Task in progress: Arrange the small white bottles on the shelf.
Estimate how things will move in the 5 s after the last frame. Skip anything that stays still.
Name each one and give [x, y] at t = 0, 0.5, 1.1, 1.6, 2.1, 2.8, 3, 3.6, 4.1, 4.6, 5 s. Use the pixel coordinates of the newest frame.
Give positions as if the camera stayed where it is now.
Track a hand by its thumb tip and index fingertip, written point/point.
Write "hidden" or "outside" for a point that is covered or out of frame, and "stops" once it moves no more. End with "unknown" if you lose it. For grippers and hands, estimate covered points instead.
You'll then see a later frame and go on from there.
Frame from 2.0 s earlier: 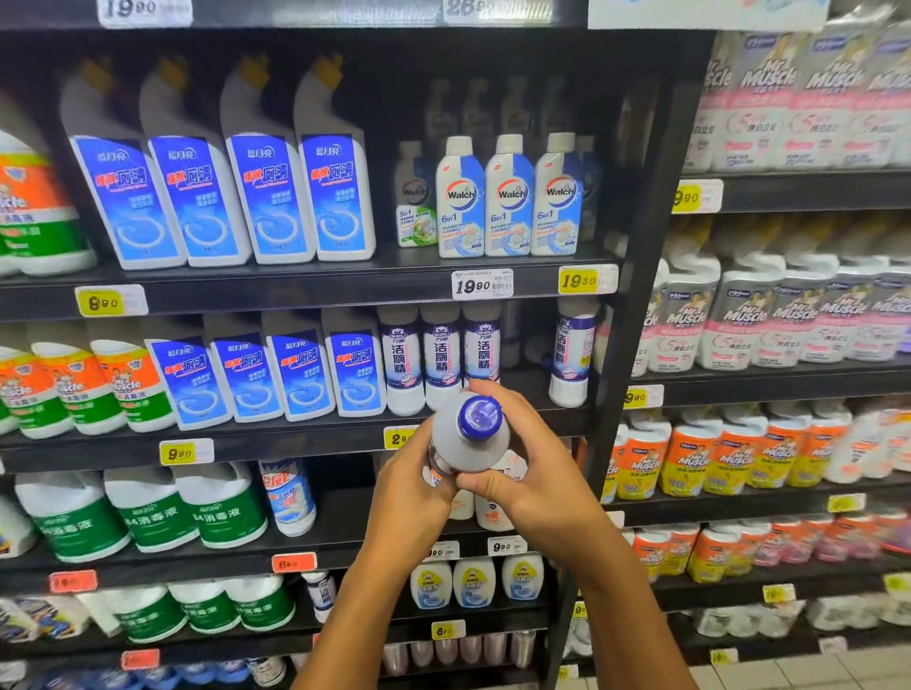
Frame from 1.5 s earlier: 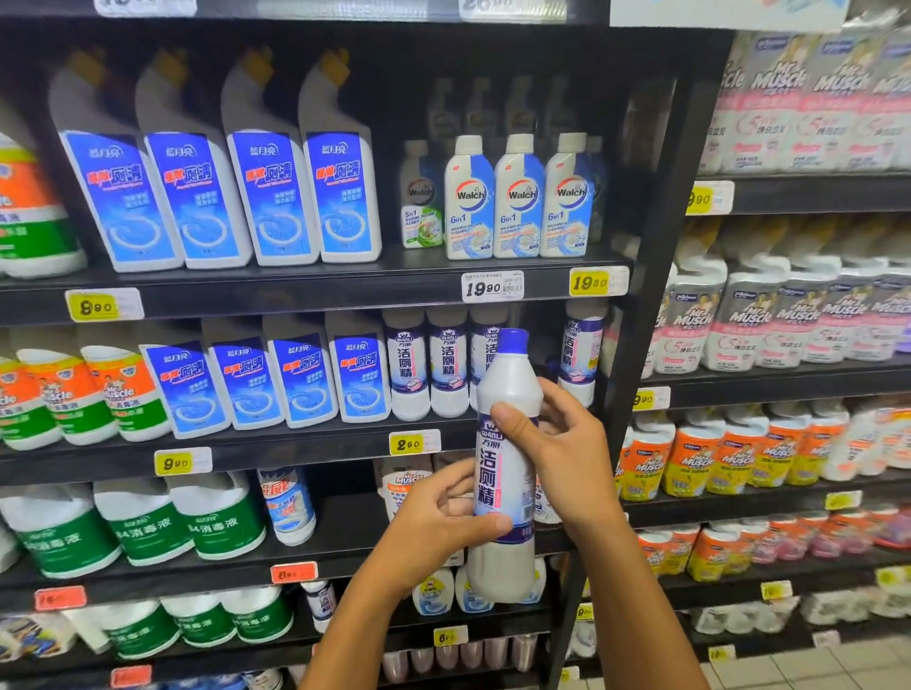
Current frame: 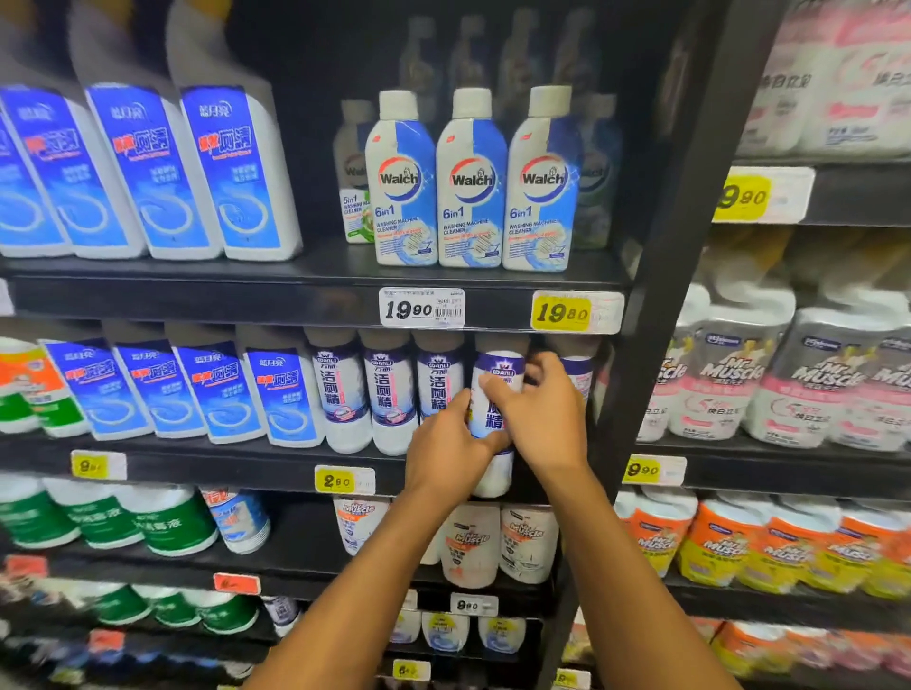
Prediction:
small white toilet cleaner bottle with blue cap: [495, 413] [494, 394] [490, 389] [484, 382] stops
small white toilet cleaner bottle with blue cap: [574, 376] [574, 376] [574, 376] [571, 390] [563, 390] [527, 462] [507, 485] [432, 521] [318, 536] [256, 531] [257, 510]
left hand: [512, 428]/[482, 410] [479, 445]/[466, 402] [495, 470]/[477, 407] [475, 476]/[462, 417] [452, 485]/[446, 429] [525, 532]/[519, 483] [515, 578]/[513, 517] [421, 659]/[433, 569] outside/[274, 588] [191, 654]/[210, 564] [204, 586]/[241, 505]
right hand: [484, 372]/[513, 367] [485, 372]/[517, 367] [493, 374]/[517, 364] [528, 395]/[597, 366] [533, 397]/[582, 371] [519, 473]/[534, 447] [512, 505]/[514, 472] [426, 405]/[425, 438] [173, 493]/[176, 473] outside outside

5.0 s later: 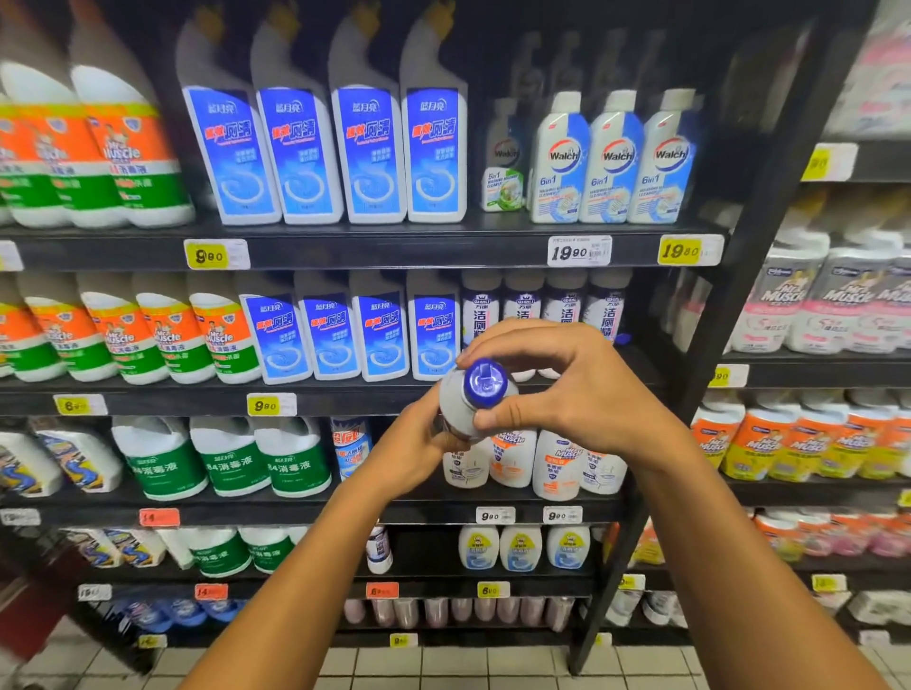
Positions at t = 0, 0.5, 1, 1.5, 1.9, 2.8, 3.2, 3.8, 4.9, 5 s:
small white toilet cleaner bottle with blue cap: [470, 403] [505, 404] [539, 408] [539, 407] [546, 416] [564, 378] [565, 371] [550, 364] [576, 376] [572, 379]
left hand: [469, 440]/[482, 387] [495, 486]/[493, 422] [547, 442]/[546, 433] [550, 399]/[557, 415] [564, 462]/[559, 436] [594, 478]/[568, 442] [597, 475]/[555, 435] [554, 454]/[515, 413] [583, 485]/[593, 453] [584, 484]/[594, 451]
right hand: [476, 419]/[466, 368] [512, 307]/[500, 282] [546, 290]/[540, 282] [542, 327]/[522, 347] [558, 315]/[549, 290] [589, 261]/[534, 299] [595, 262]/[544, 297] [587, 247]/[602, 292] [615, 310]/[540, 285] [596, 324]/[544, 287]

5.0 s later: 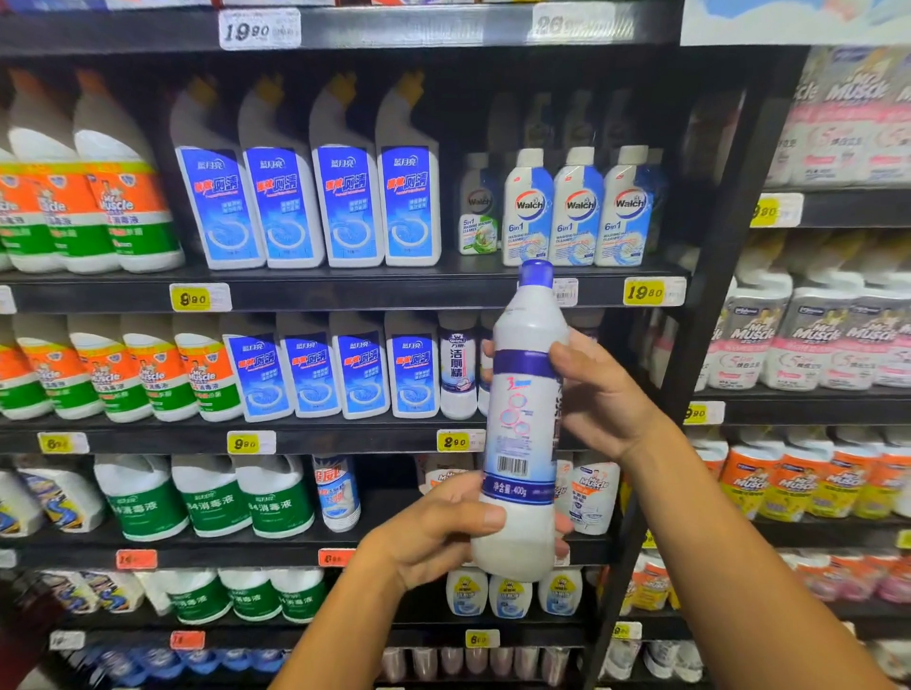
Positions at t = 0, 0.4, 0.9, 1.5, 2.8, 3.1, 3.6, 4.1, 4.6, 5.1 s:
small white toilet cleaner bottle with blue cap: [522, 421] [508, 410] [514, 426] [597, 451] [621, 359] [618, 364] stops
left hand: [529, 528]/[551, 493] [527, 497]/[522, 457] [525, 498]/[526, 466] [607, 510]/[600, 480] [621, 408]/[610, 367] [613, 425]/[599, 375] [586, 420]/[582, 383] [528, 411]/[517, 379] [532, 422]/[513, 385] [532, 402]/[516, 380]
right hand: [534, 369]/[499, 331] [499, 360]/[512, 324] [514, 357]/[520, 353] [596, 401]/[608, 397] [613, 343]/[629, 327] [619, 375]/[633, 357] [623, 382]/[629, 365] [621, 385]/[624, 368] [620, 385]/[624, 369] [618, 387]/[636, 375]

